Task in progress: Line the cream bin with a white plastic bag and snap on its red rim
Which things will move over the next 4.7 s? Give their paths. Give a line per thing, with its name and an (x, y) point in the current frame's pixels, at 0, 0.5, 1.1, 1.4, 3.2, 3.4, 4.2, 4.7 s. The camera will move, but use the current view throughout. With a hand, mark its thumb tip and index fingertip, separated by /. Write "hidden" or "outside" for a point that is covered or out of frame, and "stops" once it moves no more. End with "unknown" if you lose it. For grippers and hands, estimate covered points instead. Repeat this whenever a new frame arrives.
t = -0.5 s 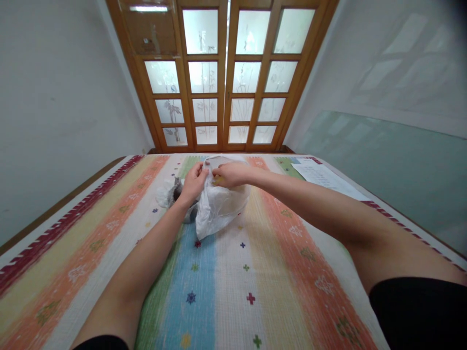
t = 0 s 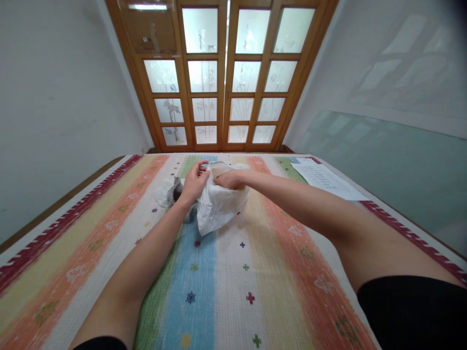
white plastic bag: (220, 200) (221, 199) (219, 200) (220, 205) (223, 208) (228, 206) (232, 185) (236, 180)
small cream bin: hidden hidden hidden hidden hidden (232, 201) (233, 192) (235, 186)
left hand: (209, 172)/(209, 163) (207, 174)/(212, 172) (207, 169)/(212, 169) (212, 173)/(219, 176) (209, 183)/(218, 182) (211, 183)/(220, 183) (216, 176)/(221, 177) (218, 179)/(219, 169)
right hand: (220, 196)/(214, 193) (224, 190)/(220, 190) (215, 186)/(216, 190) (221, 193)/(218, 197) (225, 209)/(225, 211) (228, 216)/(227, 218) (222, 204)/(219, 203) unknown

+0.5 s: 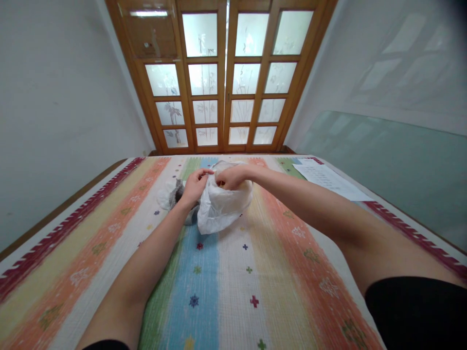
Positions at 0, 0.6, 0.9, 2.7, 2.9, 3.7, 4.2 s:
white plastic bag: (223, 201) (221, 202) (222, 207) (225, 210) (230, 208) (234, 186) (238, 182)
small cream bin: hidden hidden hidden hidden (234, 203) (235, 193) (237, 188)
left hand: (209, 176)/(213, 174) (209, 171)/(214, 171) (214, 175)/(221, 178) (211, 185)/(220, 184) (213, 185)/(222, 184) (218, 178)/(223, 179) (220, 181)/(221, 171)
right hand: (226, 192)/(221, 192) (217, 188)/(218, 192) (224, 195)/(220, 198) (227, 211)/(227, 213) (230, 218)/(229, 220) (224, 206)/(221, 205) unknown

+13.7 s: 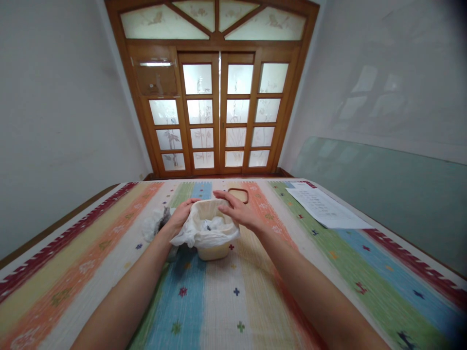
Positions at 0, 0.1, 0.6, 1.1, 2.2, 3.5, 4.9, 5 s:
white plastic bag: (209, 227) (208, 228) (201, 230) (205, 224) (214, 208) (210, 199) stops
small cream bin: (214, 240) (213, 242) (210, 240) (211, 235) (218, 216) (213, 209) stops
left hand: (202, 207)/(202, 203) (201, 209)/(201, 205) (202, 203)/(206, 192) (195, 200)/(194, 184) (212, 221)/(210, 203) (205, 212)/(212, 211) (198, 216)/(203, 215) (201, 218)/(205, 215)
right hand: (217, 209)/(213, 194) (216, 217)/(211, 195) (220, 239)/(209, 201) (214, 234)/(210, 197) (226, 210)/(232, 185) (225, 208)/(224, 207) (233, 207)/(233, 208) (236, 205)/(235, 208)

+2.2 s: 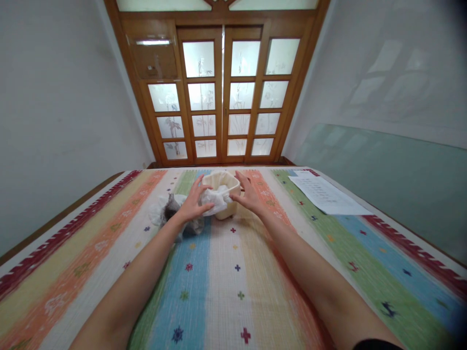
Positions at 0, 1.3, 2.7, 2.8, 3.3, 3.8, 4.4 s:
white plastic bag: (218, 193) (214, 185) stops
left hand: (216, 206)/(214, 189) (209, 197)/(216, 196) (202, 201)/(207, 200) (206, 203)/(209, 200) (221, 208)/(218, 214) (222, 200)/(228, 208) (219, 200)/(217, 206)
right hand: (229, 195)/(235, 172) (228, 194)/(228, 193) (236, 193)/(236, 194) (239, 191)/(238, 194) (230, 193)/(229, 200) (231, 189)/(232, 192) (230, 192)/(230, 199)

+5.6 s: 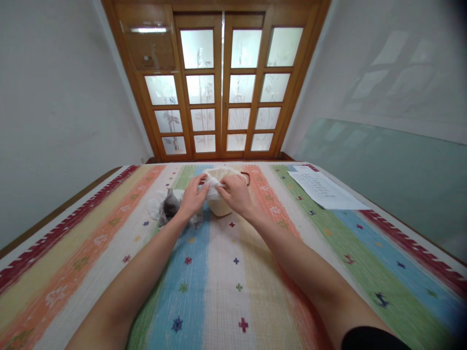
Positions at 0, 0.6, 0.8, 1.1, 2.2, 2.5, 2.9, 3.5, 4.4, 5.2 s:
white plastic bag: (220, 183) (223, 192) (225, 195) (228, 197) (232, 195) (231, 195) (232, 193) (234, 194) (232, 195) (229, 198)
left hand: (208, 185)/(208, 176) (208, 185)/(209, 176) (207, 185)/(210, 177) (210, 184)/(213, 177) (213, 187)/(217, 189) (205, 180)/(212, 184) (211, 186)/(209, 194) (214, 195)/(212, 196) (213, 197)/(210, 199) (207, 187)/(213, 189)
right hand: (218, 187)/(221, 189) (218, 184)/(216, 186) (215, 195)/(210, 197) (218, 197)/(214, 198) (220, 194)/(217, 196) (222, 189)/(219, 190) (223, 197)/(221, 197) (223, 200)/(219, 202) (222, 197)/(218, 197) (220, 203)/(217, 204)

